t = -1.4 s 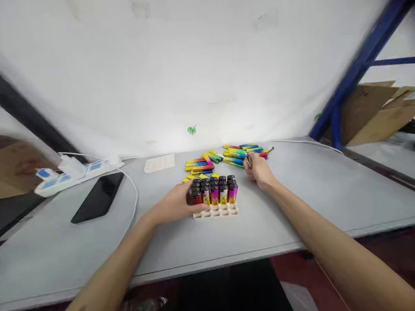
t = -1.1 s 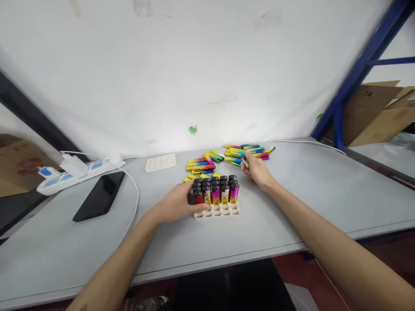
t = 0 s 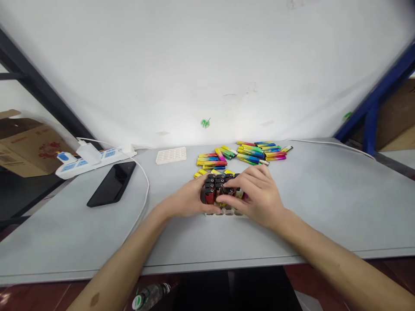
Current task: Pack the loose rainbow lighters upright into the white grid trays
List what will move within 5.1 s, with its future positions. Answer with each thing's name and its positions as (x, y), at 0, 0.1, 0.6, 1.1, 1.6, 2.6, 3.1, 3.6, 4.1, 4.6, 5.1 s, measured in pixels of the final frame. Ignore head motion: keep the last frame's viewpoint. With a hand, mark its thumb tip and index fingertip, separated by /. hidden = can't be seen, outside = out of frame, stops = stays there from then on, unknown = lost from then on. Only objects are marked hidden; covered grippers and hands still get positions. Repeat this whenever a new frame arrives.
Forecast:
blue and yellow lighter: hidden hidden hidden (252, 162) (251, 160) (259, 163) stops
right hand: (219, 197)/(229, 189) (215, 198)/(226, 192) (218, 198)/(226, 198) (263, 157)/(265, 156) (248, 164)/(248, 157) (259, 150)/(250, 159) (253, 153)/(248, 164) (259, 149)/(252, 169) (255, 157)/(262, 174) (253, 154)/(260, 174) (257, 150)/(250, 170)

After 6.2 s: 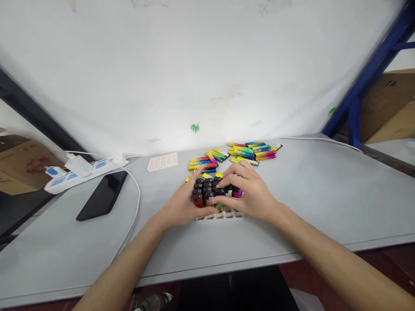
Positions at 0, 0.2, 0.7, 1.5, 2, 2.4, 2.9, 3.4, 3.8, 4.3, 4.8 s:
green and yellow lighter: (243, 161) (243, 161) (243, 161) (241, 164) (247, 164) (250, 161) (253, 164) (254, 163) (253, 164) (246, 170) (233, 195)
left hand: (218, 211)/(207, 165) (218, 210)/(202, 162) (217, 208)/(201, 163) (215, 204)/(201, 163) (215, 204)/(202, 163) (215, 202)/(203, 164) (217, 211)/(205, 165) stops
right hand: (213, 199)/(220, 190) (213, 202)/(221, 193) (247, 160)/(248, 158) (247, 169)/(251, 168) (245, 153)/(252, 155) (246, 153)/(247, 161) (251, 148)/(254, 169) (253, 147)/(254, 169) (251, 150)/(253, 170) (246, 161)/(249, 170) (232, 188)/(234, 181)

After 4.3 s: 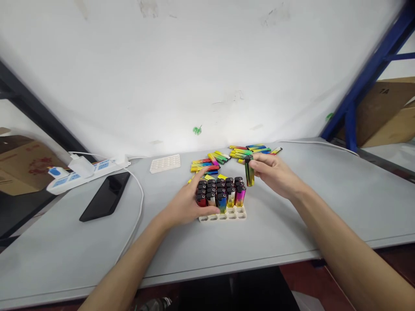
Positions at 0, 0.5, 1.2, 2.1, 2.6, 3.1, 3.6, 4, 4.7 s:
green and yellow lighter: (250, 172) (236, 196) (232, 203) stops
white and yellow lighter: hidden hidden (243, 163) (246, 166) (253, 165) (252, 171) (255, 169) (256, 167) (258, 167)
right hand: (249, 163)/(252, 172) (235, 189)/(237, 183) (243, 161)/(243, 168) (245, 163)/(250, 163) (251, 151)/(245, 163) (246, 155)/(248, 164) (251, 152)/(253, 173) (253, 154)/(255, 172) (257, 149)/(250, 166)

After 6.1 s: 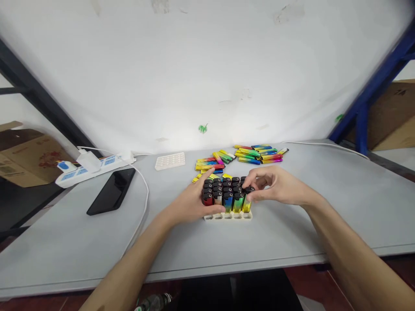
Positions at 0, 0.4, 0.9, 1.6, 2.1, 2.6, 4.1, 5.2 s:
blue and yellow lighter: (250, 161) (250, 161) (250, 161) (251, 163) (261, 164) (255, 163) (258, 167) (264, 174)
left hand: (225, 210)/(215, 169) (224, 210)/(215, 168) (225, 209)/(216, 170) (222, 208)/(214, 171) (221, 207)/(214, 171) (221, 208)/(214, 171) (222, 207)/(216, 173) (212, 216)/(216, 175)
right hand: (247, 199)/(246, 191) (249, 167)/(255, 180) (251, 170)/(253, 160) (251, 170)/(255, 170) (254, 156)/(254, 157) (252, 159)/(249, 164) (254, 157)/(256, 174) (257, 159)/(255, 169)

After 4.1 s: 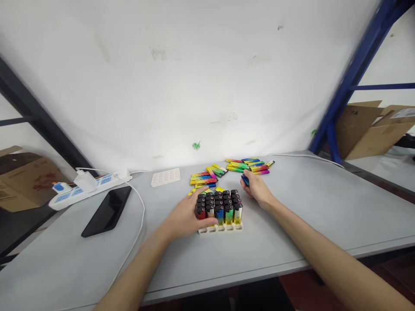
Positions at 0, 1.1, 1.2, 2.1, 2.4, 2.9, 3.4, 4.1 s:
blue and yellow lighter: (246, 181) (251, 187) (252, 197) (217, 220) stops
white grid tray with lighters: (220, 225) (221, 225) (221, 225) (229, 224) stops
left hand: (216, 221)/(209, 188) (207, 230)/(210, 190) (206, 231)/(210, 189) (218, 239)/(219, 197) (217, 238)/(217, 193) (218, 235)/(215, 191) (219, 234)/(216, 195) (219, 234)/(214, 199)
right hand: (243, 171)/(246, 186) (243, 174)/(243, 183) (246, 178)/(245, 183) (207, 222)/(219, 220) (205, 227)/(218, 223) (250, 174)/(241, 184) (247, 177)/(249, 167) (247, 176)/(256, 172)

